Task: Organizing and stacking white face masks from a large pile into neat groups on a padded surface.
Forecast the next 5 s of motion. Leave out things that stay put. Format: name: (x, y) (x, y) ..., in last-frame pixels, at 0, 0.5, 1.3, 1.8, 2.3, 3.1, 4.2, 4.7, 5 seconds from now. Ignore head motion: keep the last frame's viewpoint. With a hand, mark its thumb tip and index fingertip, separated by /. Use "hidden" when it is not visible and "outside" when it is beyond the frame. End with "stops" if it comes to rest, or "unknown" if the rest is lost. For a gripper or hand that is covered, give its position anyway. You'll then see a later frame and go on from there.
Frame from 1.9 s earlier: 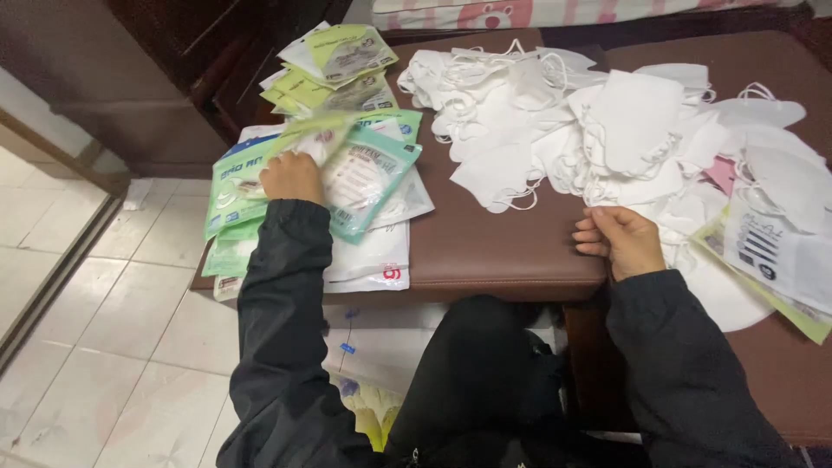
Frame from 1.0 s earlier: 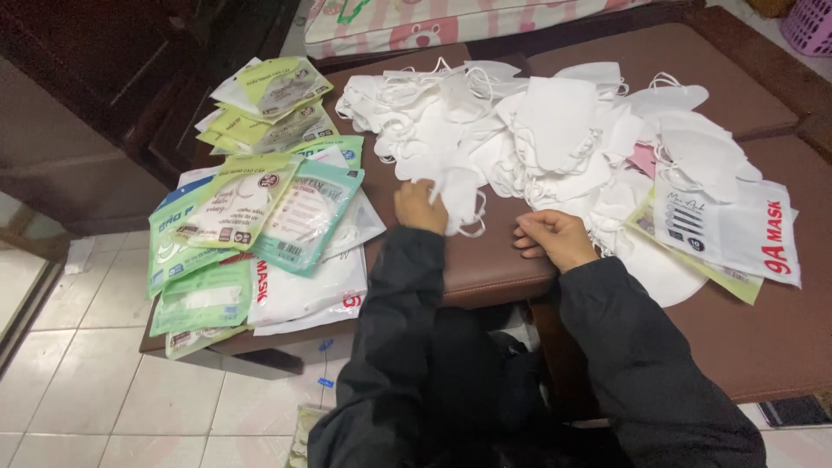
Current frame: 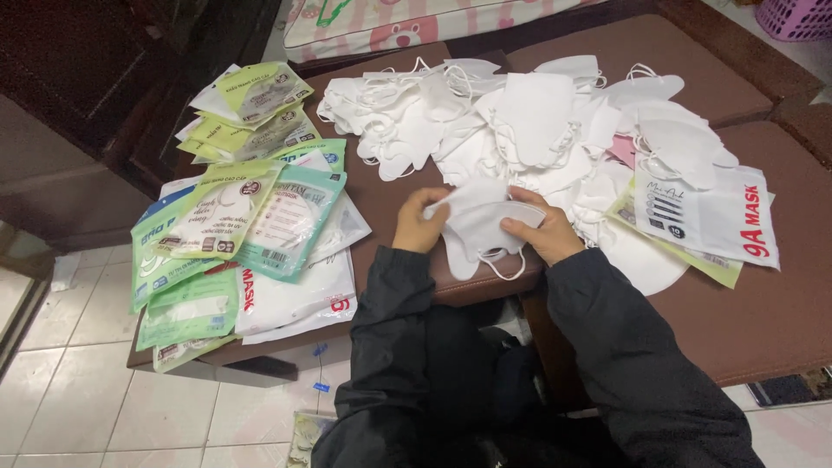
small stack of white masks: (478, 224) (499, 237) (496, 249) (503, 238) (502, 242) (500, 182) hidden hidden hidden
thick stack of white masks: hidden (426, 107) (405, 118) (433, 54) (486, 129) (454, 140) (449, 150) (444, 137) (438, 136)
left hand: (447, 207)/(447, 199) (411, 162)/(392, 155) (365, 112)/(340, 129) (442, 106)/(435, 95) (499, 152)/(492, 140) (437, 138)/(399, 115) (426, 138)/(423, 137) (418, 144)/(425, 130) (411, 141)/(415, 125)
right hand: (497, 225)/(503, 206) (505, 220)/(513, 207) (502, 230)/(509, 222) (507, 221)/(515, 214) (509, 226)/(513, 214) (517, 161)/(552, 120) (496, 187)/(509, 133) (516, 223)/(506, 187) (514, 197)/(512, 158)

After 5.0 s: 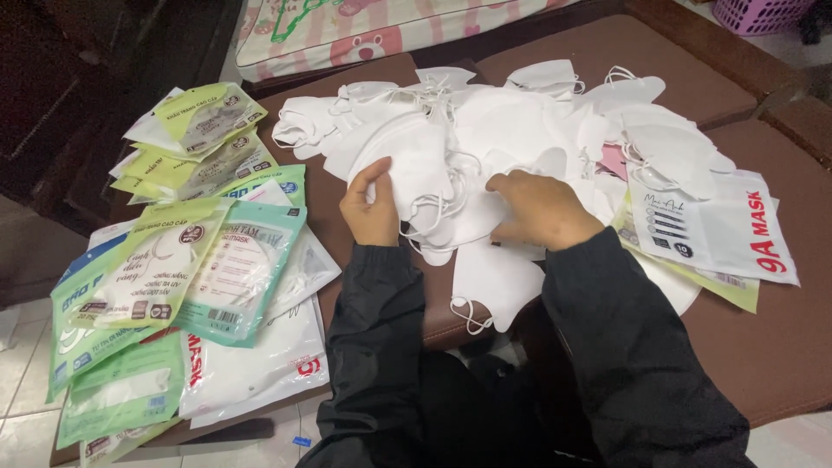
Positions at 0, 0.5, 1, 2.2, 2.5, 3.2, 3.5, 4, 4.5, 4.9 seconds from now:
thick stack of white masks: (412, 169) (413, 173) (447, 204) (438, 187) (422, 175) (433, 190) (426, 180) (426, 180) (438, 182) (372, 159)
white face mask: (495, 279) (492, 272) (476, 198) hidden hidden hidden hidden hidden hidden hidden
white face mask: hidden hidden hidden (453, 142) (423, 162) (446, 193) (431, 180) (435, 180) hidden hidden
white face mask: hidden hidden hidden hidden hidden hidden (535, 162) (528, 97) (451, 176) (372, 153)
left hand: (384, 176)/(387, 160) (383, 180)/(389, 166) (434, 193)/(428, 188) (462, 199)/(415, 161) (392, 171)/(388, 163) (413, 183)/(417, 172) (396, 176)/(393, 162) (403, 176)/(402, 162) (405, 171)/(419, 191) (340, 171)/(347, 174)
right hand: (498, 231)/(492, 188) (487, 251)/(483, 235) (505, 173)/(507, 153) (494, 164)/(505, 154) (451, 221)/(462, 216) (493, 154)/(501, 159) (525, 172)/(558, 145) (557, 125)/(565, 133) (435, 213)/(436, 187) (474, 227)/(483, 186)

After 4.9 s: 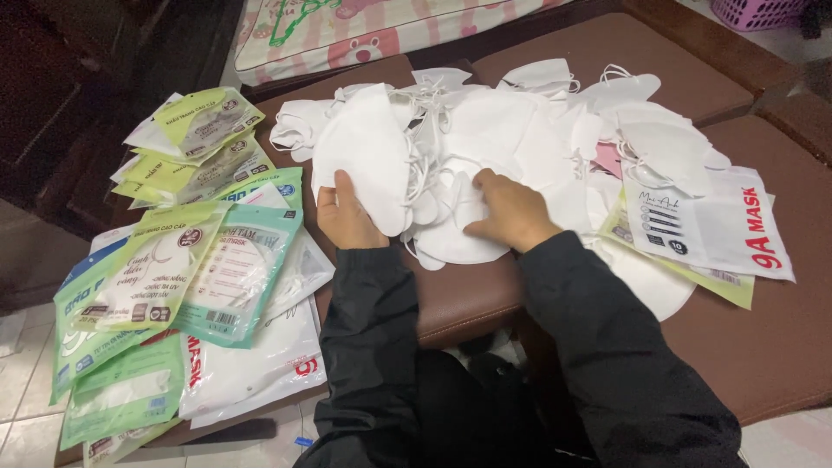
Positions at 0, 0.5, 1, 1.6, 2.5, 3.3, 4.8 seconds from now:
thick stack of white masks: (368, 159) (366, 158) (382, 164) (419, 185) (372, 166) (445, 203) (434, 194)
white face mask: (368, 153) (365, 153) (384, 163) hidden hidden hidden hidden
white face mask: hidden (454, 214) (481, 179) (429, 193) (380, 166) hidden hidden
left hand: (336, 171)/(343, 174) (337, 171)/(332, 169) (362, 170)/(345, 154) (391, 171)/(396, 173) (336, 171)/(346, 174) (431, 183)/(428, 178) (397, 172)/(399, 174)
right hand: (471, 226)/(479, 184) (457, 246)/(422, 225) (498, 172)/(506, 157) (461, 176)/(474, 182) (465, 214)/(460, 210) (481, 165)/(478, 161) (510, 158)/(503, 150)

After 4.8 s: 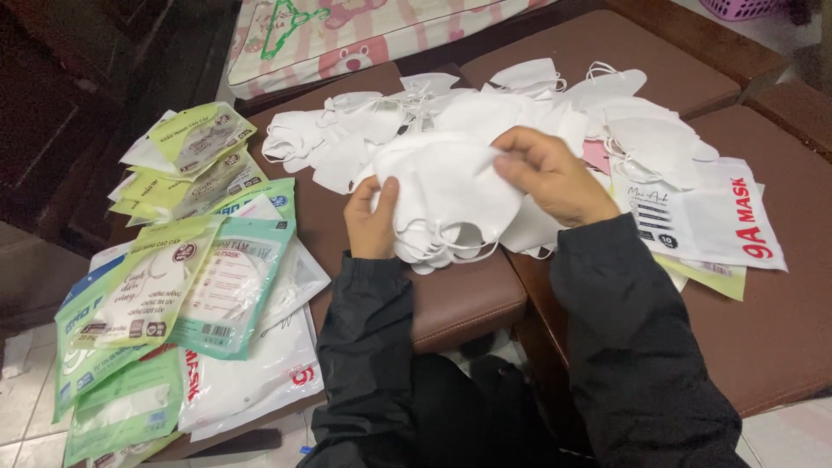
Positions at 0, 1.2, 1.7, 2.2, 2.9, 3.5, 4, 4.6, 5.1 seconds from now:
thick stack of white masks: (426, 198) (367, 172) (417, 196) (411, 191) (412, 193) (434, 205) (389, 177) (426, 207) (435, 204)
white face mask: (458, 189) (369, 163) hidden hidden hidden hidden hidden hidden hidden
white face mask: hidden (455, 214) (463, 160) (417, 175) hidden hidden hidden hidden hidden
white face mask: hidden hidden hidden (478, 202) (499, 146) (442, 197) (389, 168) hidden hidden
white face mask: hidden hidden hidden hidden hidden hidden (488, 210) (488, 176) (441, 188)
left hand: (388, 178)/(390, 180) (334, 175)/(329, 172) (387, 177)/(382, 175) (387, 180)/(368, 177) (393, 185)/(360, 166) (413, 189)/(408, 187) (347, 185)/(348, 178) (403, 185)/(400, 190) (417, 187)/(407, 182)
right hand: (498, 160)/(491, 152) (481, 202)/(468, 194) (500, 151)/(498, 147) (473, 185)/(486, 167) (539, 136)/(539, 137) (473, 177)/(471, 177) (494, 195)/(502, 176) (519, 134)/(522, 122) (482, 157)/(479, 148)

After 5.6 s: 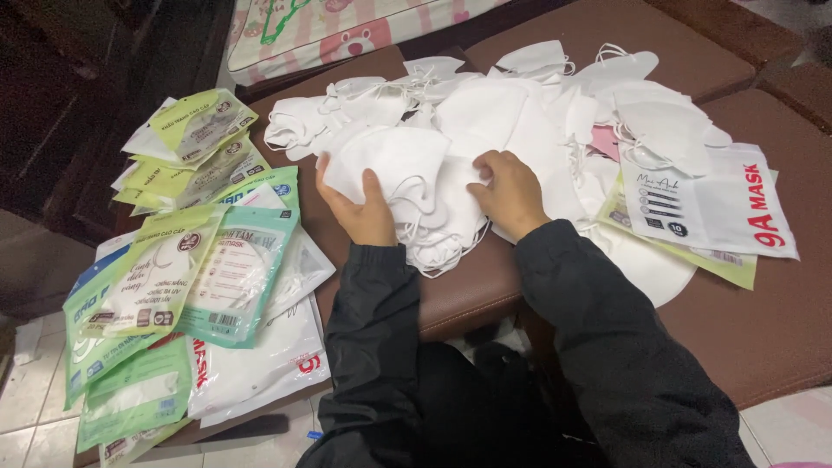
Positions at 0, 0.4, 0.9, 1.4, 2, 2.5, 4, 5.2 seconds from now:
thick stack of white masks: (390, 173) (404, 180) (411, 181) (436, 195) (385, 173) (390, 178) (427, 185) (387, 171)
white face mask: (462, 195) (467, 200) (492, 144) (445, 188) (389, 167) hidden hidden hidden
white face mask: hidden hidden hidden hidden (455, 205) (476, 103) (436, 174) (392, 162)
left hand: (367, 169)/(322, 152) (376, 176)/(310, 154) (382, 179)/(395, 165) (417, 179)/(412, 170) (358, 180)/(362, 160) (358, 165)/(370, 160) (398, 172)/(395, 170) (364, 180)/(367, 166)
right hand: (475, 188)/(478, 166) (466, 208)/(476, 179) (543, 126)/(547, 122) (474, 150)/(479, 144) (470, 193)/(473, 175) (517, 124)/(521, 129) (470, 166)/(472, 164) (501, 154)/(504, 151)

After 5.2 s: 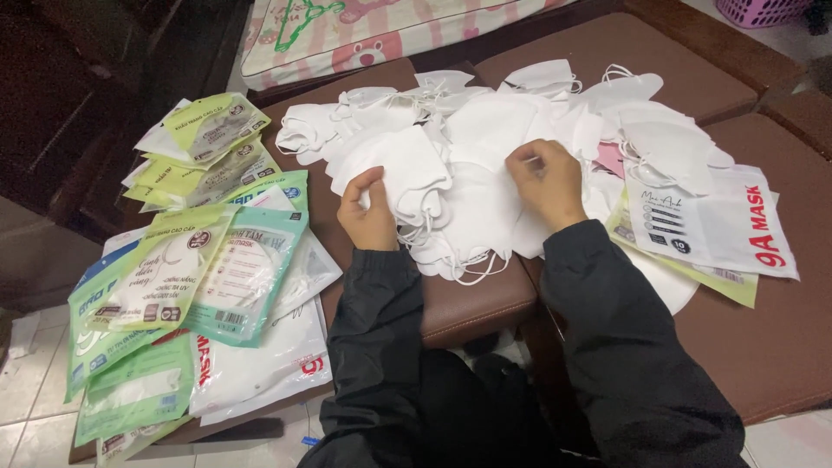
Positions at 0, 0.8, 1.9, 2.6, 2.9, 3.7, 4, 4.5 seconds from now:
thick stack of white masks: (400, 175) (405, 176) (399, 179) (399, 177) (397, 178) (432, 194) (431, 195) (421, 187)
white face mask: (484, 208) (517, 145) (404, 170) hidden hidden hidden hidden hidden
white face mask: hidden hidden (492, 166) (408, 171) (406, 171) hidden hidden hidden
white face mask: hidden hidden hidden (466, 224) (464, 220) (462, 217) (451, 206) (428, 187)
left hand: (377, 182)/(381, 169) (386, 186)/(393, 170) (377, 184)/(382, 169) (367, 174)/(363, 172) (364, 171)/(359, 169) (406, 180)/(423, 172) (420, 187)/(416, 193) (383, 174)/(383, 189)
right hand: (512, 164)/(515, 161) (560, 120)/(570, 117) (523, 152)/(526, 145) (481, 201)/(492, 182) (487, 216)/(495, 182) (474, 184)/(479, 175) (481, 161)/(485, 156) (508, 191)/(512, 180)

